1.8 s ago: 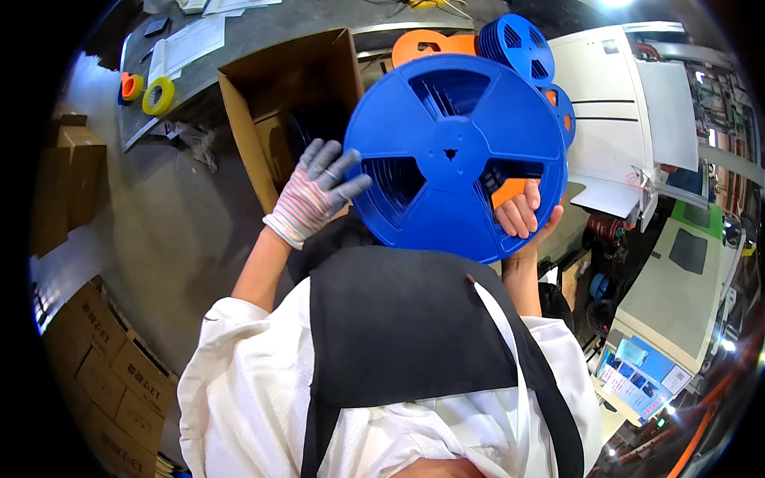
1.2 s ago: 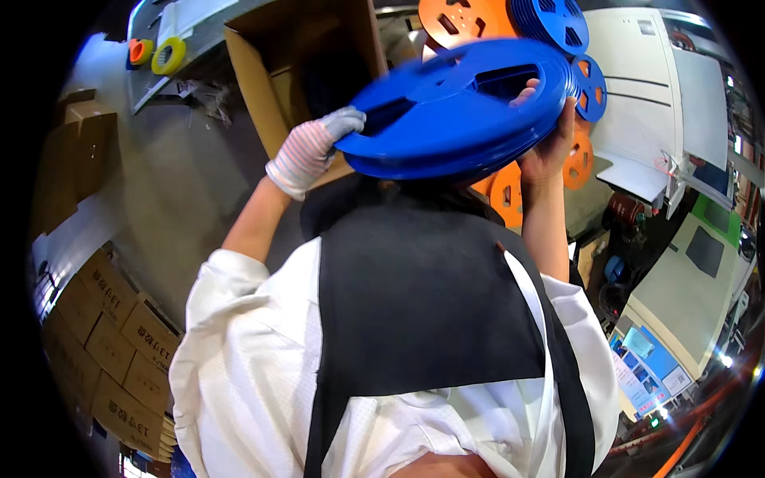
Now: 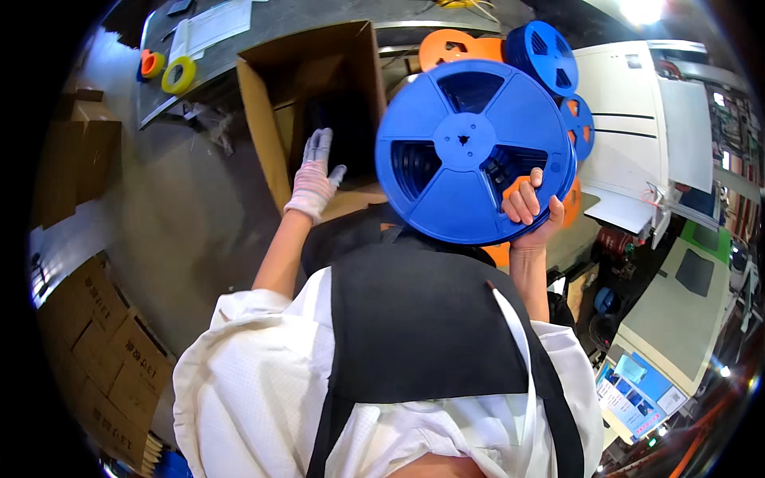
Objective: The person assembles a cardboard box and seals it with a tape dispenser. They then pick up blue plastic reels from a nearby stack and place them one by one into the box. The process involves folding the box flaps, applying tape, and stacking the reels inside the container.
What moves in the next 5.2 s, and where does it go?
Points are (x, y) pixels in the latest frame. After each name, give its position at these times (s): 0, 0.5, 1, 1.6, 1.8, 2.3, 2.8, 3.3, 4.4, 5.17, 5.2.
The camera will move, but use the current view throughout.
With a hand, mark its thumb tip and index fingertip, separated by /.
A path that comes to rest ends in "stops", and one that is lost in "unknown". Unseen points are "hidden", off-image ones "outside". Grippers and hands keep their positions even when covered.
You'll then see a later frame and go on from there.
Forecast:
blue plastic reel: (466, 143) (467, 142) (446, 152) (433, 134) (348, 121) (309, 131) hidden hidden hidden hidden hidden
blue plastic reel: hidden hidden hidden (466, 173) (483, 153) (477, 169) (476, 149) (476, 147) (288, 141) hidden hidden
blue plastic reel: hidden hidden hidden hidden hidden hidden hidden hidden (474, 165) (464, 139) (466, 140)
left hand: (337, 171)/(329, 136) (369, 202)/(388, 188) (419, 143)/(411, 102) (345, 205)/(356, 182) (302, 215)/(300, 192) (288, 195)/(284, 180) (344, 179)/(344, 138) (369, 197)/(392, 185) (286, 174)/(285, 165) (373, 191)/(388, 183) (372, 191)/(388, 183)
right hand: (558, 197)/(539, 183) (579, 205)/(555, 197) (568, 207)/(537, 198) (553, 135)/(517, 124) (539, 150)/(514, 141) (541, 173)/(523, 161) (575, 197)/(548, 187) (597, 214)/(568, 203) (535, 169)/(514, 164) (591, 196)/(559, 192) (590, 196)/(559, 192)

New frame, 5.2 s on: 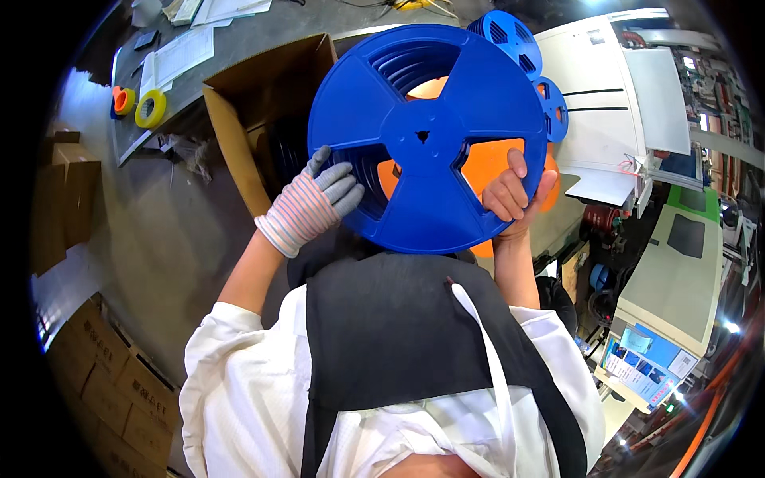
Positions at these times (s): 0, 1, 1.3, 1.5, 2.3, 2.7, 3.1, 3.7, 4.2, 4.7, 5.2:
blue plastic reel: (424, 137) (313, 146) (274, 159) (261, 168) hidden hidden hidden hidden hidden hidden hidden
blue plastic reel: hidden (457, 169) (436, 162) (439, 155) (423, 138) (412, 144) (382, 153) (397, 145) (325, 115) (290, 139) (246, 173)
blue plastic reel: hidden hidden hidden hidden hidden hidden hidden hidden (425, 142) (438, 171) (422, 163)
left hand: (342, 201)/(357, 190) (272, 232)/(273, 216) (268, 222)/(267, 211) (274, 206)/(263, 199) (334, 201)/(353, 185) (325, 217)/(346, 192) (434, 180)/(433, 126) (316, 199)/(316, 159) (284, 212)/(289, 192) (266, 231)/(265, 210) (261, 215)/(250, 203)
right hand: (559, 173)/(526, 174) (504, 155)/(486, 149) (487, 158)/(474, 151) (492, 160)/(477, 149) (542, 186)/(517, 154) (534, 184)/(509, 153) (497, 181)/(467, 153) (519, 165)/(488, 135) (502, 112)/(465, 103) (491, 150)/(473, 146) (484, 157)/(464, 155)

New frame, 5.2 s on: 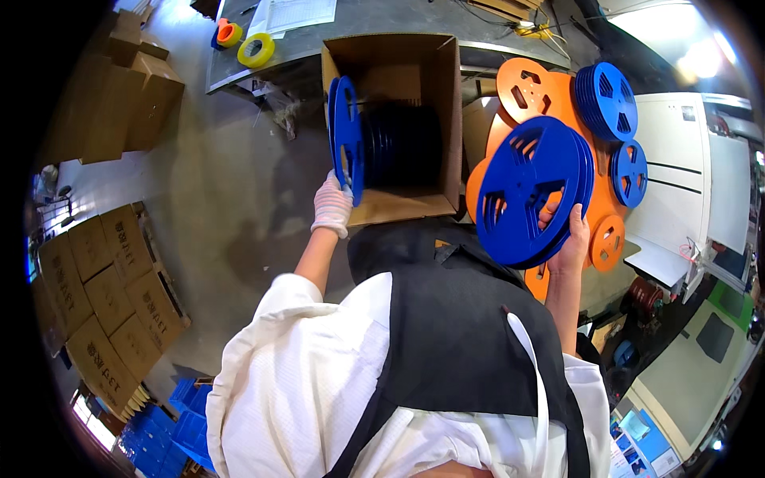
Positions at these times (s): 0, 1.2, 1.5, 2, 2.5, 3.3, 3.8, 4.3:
blue plastic reel: (527, 190) (510, 149) (447, 125) (375, 128) hidden hidden hidden hidden
blue plastic reel: hidden hidden (560, 194) (544, 179) (530, 155) (485, 171) (519, 143) (471, 149)
left hand: (349, 186)/(341, 171) (409, 181)/(427, 168) (381, 193)/(387, 177) (362, 187)/(359, 174) (407, 181)/(388, 138) (521, 158)/(520, 116) (432, 207)/(458, 177) (404, 206)/(409, 191)
right hand: (583, 203)/(565, 195) (624, 191)/(590, 158) (600, 190)/(580, 177) (596, 187)/(572, 180) (609, 202)/(585, 192) (578, 206)/(559, 214) (613, 182)/(594, 177) (605, 203)/(584, 185)

